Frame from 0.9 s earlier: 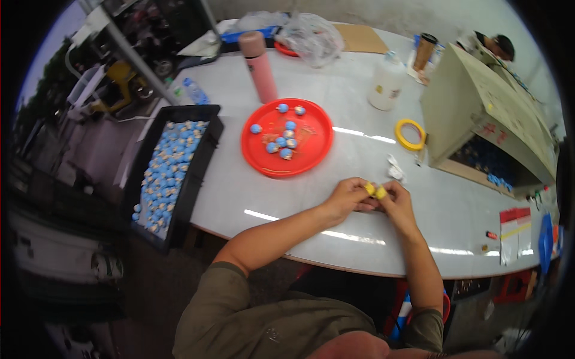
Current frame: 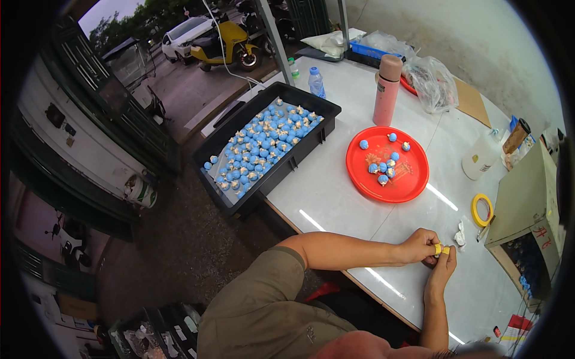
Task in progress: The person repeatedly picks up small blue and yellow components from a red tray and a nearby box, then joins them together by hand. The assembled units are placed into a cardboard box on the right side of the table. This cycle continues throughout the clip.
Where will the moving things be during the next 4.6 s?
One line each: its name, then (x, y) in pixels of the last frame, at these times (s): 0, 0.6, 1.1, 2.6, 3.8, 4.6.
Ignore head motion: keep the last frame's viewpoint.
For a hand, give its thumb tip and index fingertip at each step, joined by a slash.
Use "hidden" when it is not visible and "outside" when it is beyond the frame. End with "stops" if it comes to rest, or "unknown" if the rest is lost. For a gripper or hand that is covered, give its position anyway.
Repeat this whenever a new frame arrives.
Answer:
left hand: (443, 247)/(439, 250) (441, 247)/(439, 249) (437, 237)/(438, 232) (435, 236)/(435, 237) (430, 241)/(432, 240) (438, 242)/(436, 238)
right hand: (445, 248)/(443, 257) (444, 249)/(441, 256) (444, 244)/(442, 243) (439, 247)/(434, 246) (435, 250)/(431, 251) (438, 246)/(436, 244)

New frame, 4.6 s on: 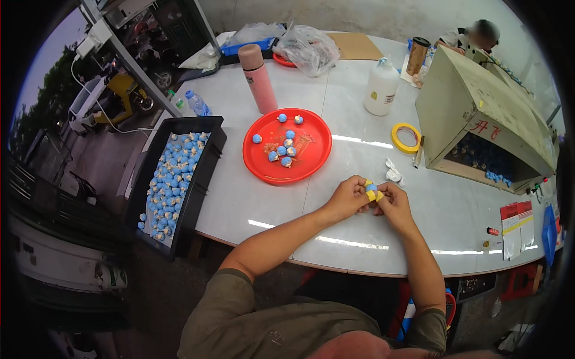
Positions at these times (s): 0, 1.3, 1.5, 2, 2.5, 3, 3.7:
small blue round toy component: hidden (456, 165) (380, 203) (366, 199) (366, 204) (372, 214) (373, 223)
small clear glue bottle: (485, 244) (485, 244) (485, 244) (485, 244) (477, 231) (398, 228) (391, 236)
left hand: (372, 190)/(370, 187) (362, 187)/(366, 183) (375, 200)/(377, 195) (365, 199)/(371, 196) (366, 205)/(372, 202) (372, 213)/(375, 211) (371, 223)/(376, 219)
right hand: (376, 193)/(373, 192) (445, 168)/(455, 162) (384, 210)/(393, 189) (429, 224)/(451, 214) (473, 230)/(480, 233) (393, 230)/(400, 218) (385, 235)/(393, 227)

